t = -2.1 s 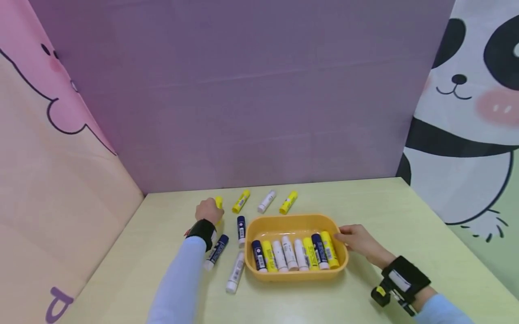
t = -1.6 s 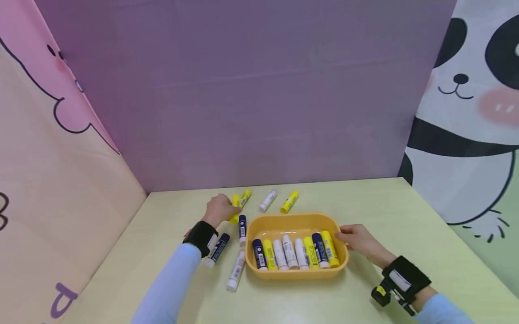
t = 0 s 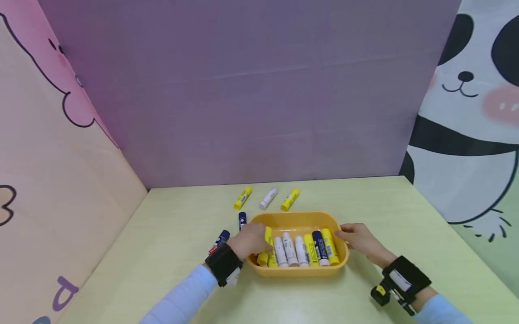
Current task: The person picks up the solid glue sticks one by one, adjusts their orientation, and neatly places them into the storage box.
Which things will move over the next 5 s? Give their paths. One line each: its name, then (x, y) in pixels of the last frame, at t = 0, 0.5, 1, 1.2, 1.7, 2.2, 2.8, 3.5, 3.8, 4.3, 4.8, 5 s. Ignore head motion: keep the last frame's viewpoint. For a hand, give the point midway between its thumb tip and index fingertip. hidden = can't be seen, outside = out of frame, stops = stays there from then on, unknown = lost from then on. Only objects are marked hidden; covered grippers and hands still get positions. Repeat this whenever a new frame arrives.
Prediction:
yellow glue stick: (242, 198) (242, 198) (242, 198) (242, 198) (242, 198) (242, 198) (243, 196) (242, 191) (245, 190) (254, 198) (270, 223) (272, 229)
left hand: (271, 243) (269, 236) (245, 196) (240, 196) (234, 194) (240, 194) (243, 197) (243, 193) (248, 193) (259, 198) (275, 225) (280, 232)

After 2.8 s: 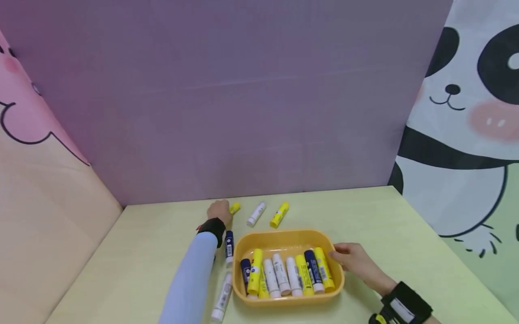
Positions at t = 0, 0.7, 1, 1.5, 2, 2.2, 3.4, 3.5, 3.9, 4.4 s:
yellow glue stick: (230, 213) (229, 208) (232, 207) (242, 216) (259, 246) (262, 252) (267, 270) stops
left hand: (230, 212) (230, 208) (236, 208) (247, 215) (265, 246) (270, 253) (274, 265) stops

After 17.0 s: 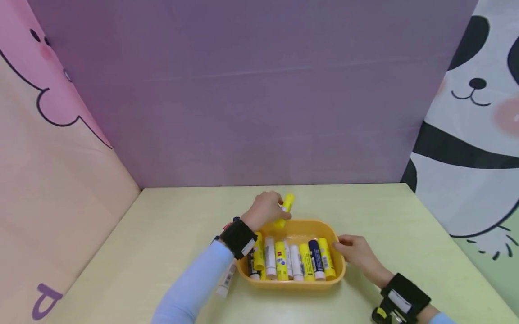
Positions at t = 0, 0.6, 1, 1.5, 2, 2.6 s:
yellow glue stick: (285, 211) (289, 245) (289, 254) stops
left hand: (288, 210) (296, 244) (298, 251) (299, 255) (298, 254) (291, 240)

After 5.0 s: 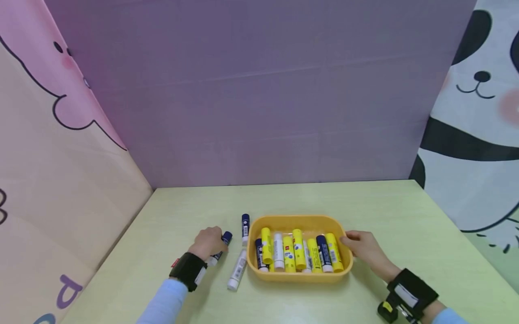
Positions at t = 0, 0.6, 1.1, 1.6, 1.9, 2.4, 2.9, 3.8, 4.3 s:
navy blue glue stick: (220, 248) (232, 238) (250, 236) (280, 238) (295, 239) (306, 247) (308, 252) (306, 246) (306, 246)
left hand: (225, 247) (238, 233) (258, 232) (287, 233) (301, 235) (314, 242) (313, 242) (299, 224) (265, 208)

